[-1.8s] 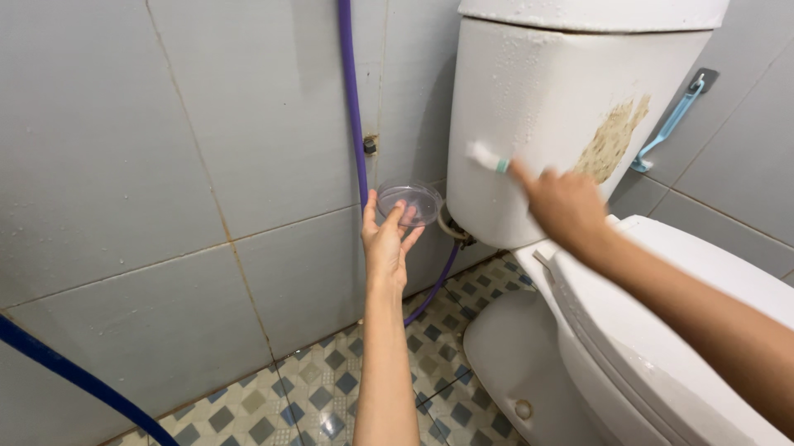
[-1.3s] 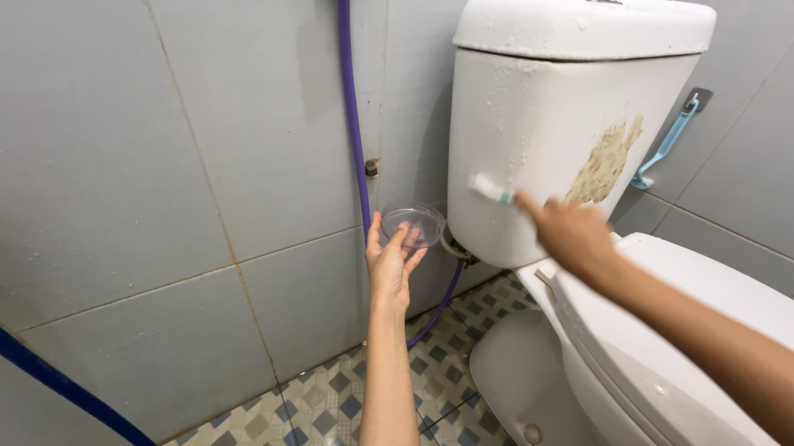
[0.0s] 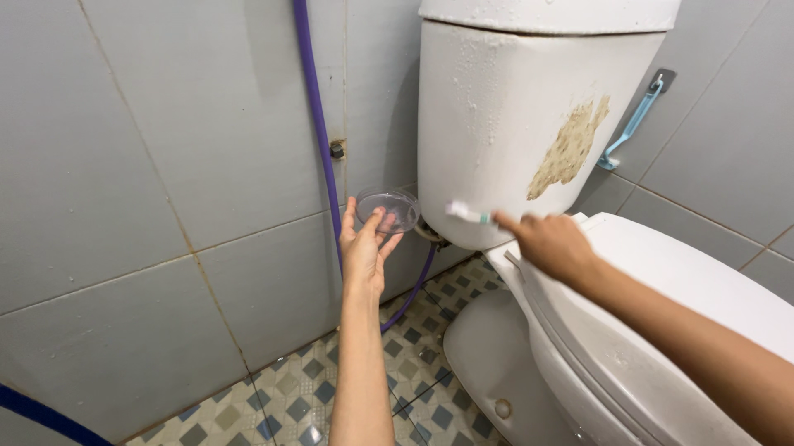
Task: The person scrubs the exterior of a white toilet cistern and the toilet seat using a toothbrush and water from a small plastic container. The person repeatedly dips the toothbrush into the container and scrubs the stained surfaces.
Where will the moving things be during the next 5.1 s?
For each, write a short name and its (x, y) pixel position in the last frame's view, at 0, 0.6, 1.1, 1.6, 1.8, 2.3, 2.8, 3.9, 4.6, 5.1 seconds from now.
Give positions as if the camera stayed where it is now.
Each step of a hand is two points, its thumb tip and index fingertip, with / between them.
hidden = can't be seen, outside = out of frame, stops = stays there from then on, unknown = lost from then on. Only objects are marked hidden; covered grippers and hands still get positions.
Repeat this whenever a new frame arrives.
white and green toothbrush: (494, 219) (498, 223) (512, 200) (537, 142) (498, 230) (492, 242) (475, 246) (456, 231) (435, 206) (478, 227)
left hand: (381, 212)/(351, 198) (382, 214)/(353, 202) (385, 215)/(356, 203) (383, 217)/(355, 205) (383, 215)/(355, 203) (386, 217)/(357, 205) (376, 218)/(350, 206) (369, 220)/(343, 210) (367, 222)/(339, 213) (364, 219)/(336, 206)
right hand: (516, 224)/(498, 213) (515, 224)/(505, 220) (526, 202)/(530, 205) (544, 155)/(562, 162) (509, 234)/(521, 232) (499, 244)/(515, 233) (493, 246)/(503, 248) (472, 242)/(477, 244) (445, 226)/(452, 227) (488, 235)/(508, 243)

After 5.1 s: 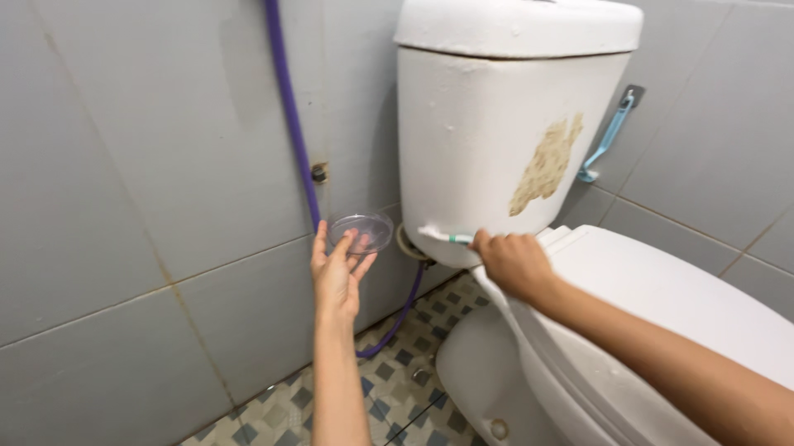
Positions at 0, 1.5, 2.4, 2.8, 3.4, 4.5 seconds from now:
clear round plastic container: (361, 232) (517, 234) (447, 187) (446, 190) (427, 183) (424, 188)
white and green toothbrush: (464, 239) (588, 224) (497, 152) (495, 136) (522, 147) (501, 131)
left hand: (349, 235)/(322, 223) (499, 224)/(476, 207) (430, 190)/(400, 178) (434, 191)/(401, 176) (409, 184)/(379, 173) (406, 187)/(378, 176)
right hand: (474, 246)/(494, 253) (601, 234)/(599, 245) (505, 161)/(498, 172) (506, 146)/(499, 156) (520, 147)/(524, 160) (504, 141)/(527, 154)

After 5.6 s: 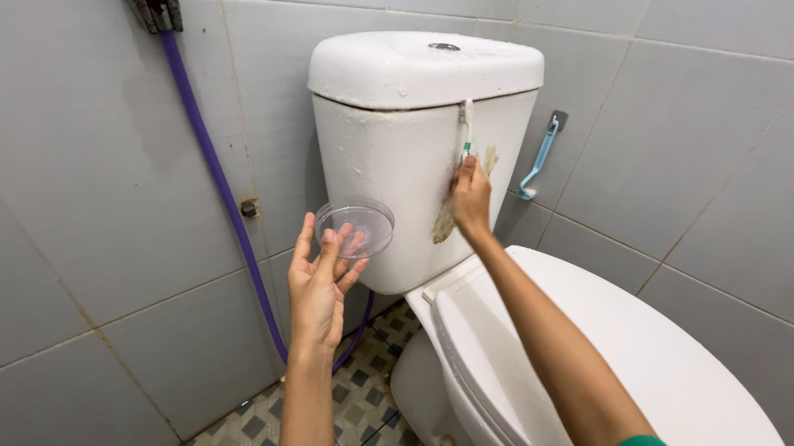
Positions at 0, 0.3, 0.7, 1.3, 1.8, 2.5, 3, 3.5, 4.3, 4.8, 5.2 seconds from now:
clear round plastic container: (355, 228) (351, 229) (357, 228) (402, 229) (426, 207) (452, 178) (450, 166) (465, 160) (456, 162) (475, 158) (486, 150)
white and green toothbrush: (466, 151) (449, 162) (442, 175) (480, 158) (496, 148) (490, 132) (497, 127) (479, 158) (516, 134) (533, 132) (512, 131)
left hand: (330, 232)/(311, 217) (327, 233)/(308, 217) (333, 233)/(313, 217) (380, 230)/(354, 213) (408, 207)/(376, 192) (440, 175)/(399, 162) (439, 164)/(396, 150) (457, 155)/(411, 142) (442, 155)/(401, 148) (462, 151)/(419, 144) (474, 141)/(433, 135)
right hand: (471, 154)/(456, 178) (454, 171)/(442, 193) (449, 184)/(438, 205) (482, 159)/(466, 187) (497, 148)/(482, 170) (496, 142)/(481, 164) (505, 138)/(486, 149) (484, 169)/(473, 177) (520, 133)/(500, 154) (532, 133)/(512, 155) (516, 138)/(500, 151)

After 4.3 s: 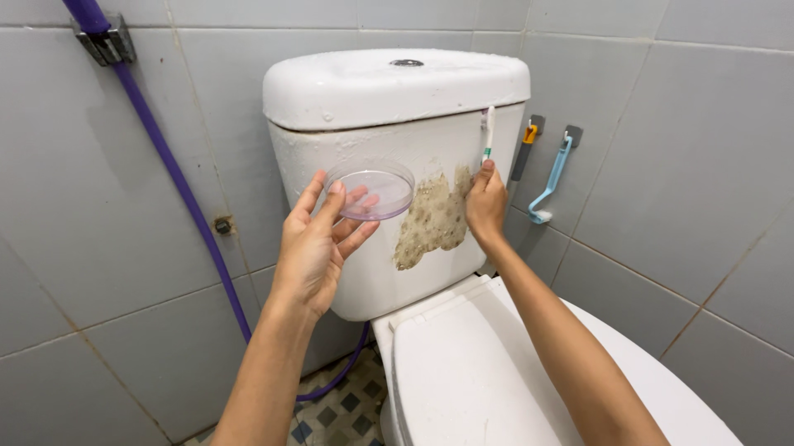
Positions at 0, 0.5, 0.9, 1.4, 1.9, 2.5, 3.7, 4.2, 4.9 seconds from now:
clear round plastic container: (370, 190) (391, 186) (407, 177) (411, 183) (409, 188) (411, 196) (375, 206) (363, 207) (310, 250)
white and green toothbrush: (486, 155) (511, 151) (487, 151) (495, 152) (466, 177) (496, 172) (471, 188) (456, 188) (412, 223)
left hand: (336, 185)/(319, 175) (359, 180)/(339, 170) (378, 168)/(358, 161) (383, 176)/(363, 166) (384, 180)/(364, 169) (383, 191)/(364, 179) (347, 202)/(331, 191) (332, 203)/(316, 191) (276, 256)/(262, 237)
right hand: (487, 153)/(473, 175) (506, 152)/(490, 176) (488, 158)/(478, 172) (498, 158)/(482, 185) (472, 184)/(458, 203) (498, 174)/(478, 198) (472, 196)/(454, 217) (457, 194)/(443, 214) (415, 228)/(424, 230)

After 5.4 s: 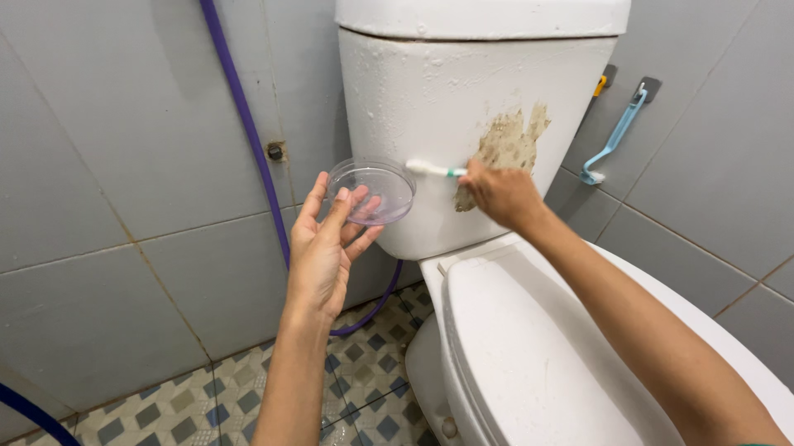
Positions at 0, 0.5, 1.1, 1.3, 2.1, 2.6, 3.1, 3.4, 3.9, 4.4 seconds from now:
clear round plastic container: (371, 192) (360, 194) (367, 203) (365, 202) (356, 214) (361, 211) (368, 210) (369, 210) (363, 208) (353, 204)
white and green toothbrush: (458, 172) (433, 192) (468, 138) (468, 176) (495, 145) (527, 137) (512, 161) (494, 188) (494, 179) (473, 197)
left hand: (343, 192)/(321, 177) (330, 197)/(310, 180) (340, 204)/(319, 188) (336, 204)/(316, 189) (331, 215)/(313, 200) (335, 214)/(318, 197) (342, 212)/(325, 196) (344, 212)/(327, 195) (338, 211)/(321, 196) (325, 208)/(311, 193)
right hand: (456, 177)/(476, 187) (438, 197)/(463, 200) (467, 152)/(470, 166) (468, 183)/(483, 190) (493, 158)/(501, 177) (525, 148)/(520, 169) (510, 170)/(509, 189) (500, 186)/(505, 196) (497, 179)/(508, 194) (477, 204)/(496, 203)

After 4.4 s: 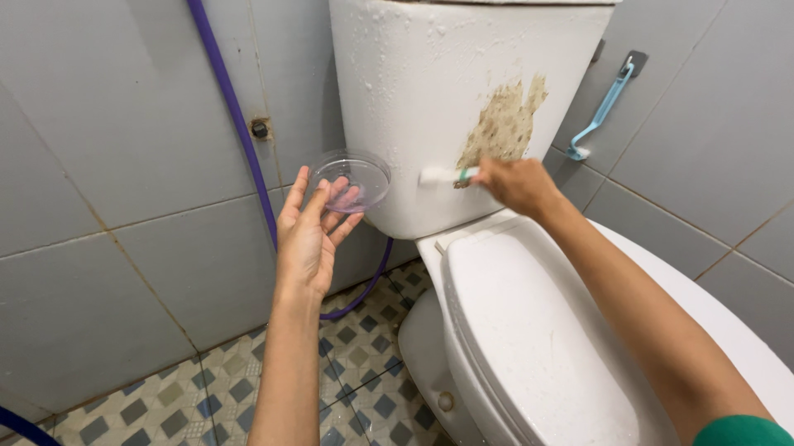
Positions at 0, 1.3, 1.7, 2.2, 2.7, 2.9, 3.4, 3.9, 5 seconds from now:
clear round plastic container: (350, 181) (315, 191) (327, 198) (327, 204) (329, 204) (330, 205) (337, 205) (346, 210) (356, 213)
white and green toothbrush: (469, 175) (439, 214) (447, 226) (450, 231) (433, 228) (445, 177) (421, 216) (438, 224) (470, 206)
left hand: (322, 184)/(303, 170) (282, 185)/(281, 170) (295, 191)/(294, 175) (295, 195)/(294, 180) (295, 196)/(296, 180) (298, 196)/(299, 182) (304, 195)/(305, 181) (317, 197)/(317, 183) (323, 203)/(326, 187)
right hand: (474, 181)/(491, 180) (446, 221)/(474, 219) (452, 234)/(478, 229) (452, 237)/(484, 236) (436, 229)/(467, 224) (446, 192)/(478, 196) (424, 223)/(457, 216) (443, 233)/(479, 218) (472, 209)/(492, 208)

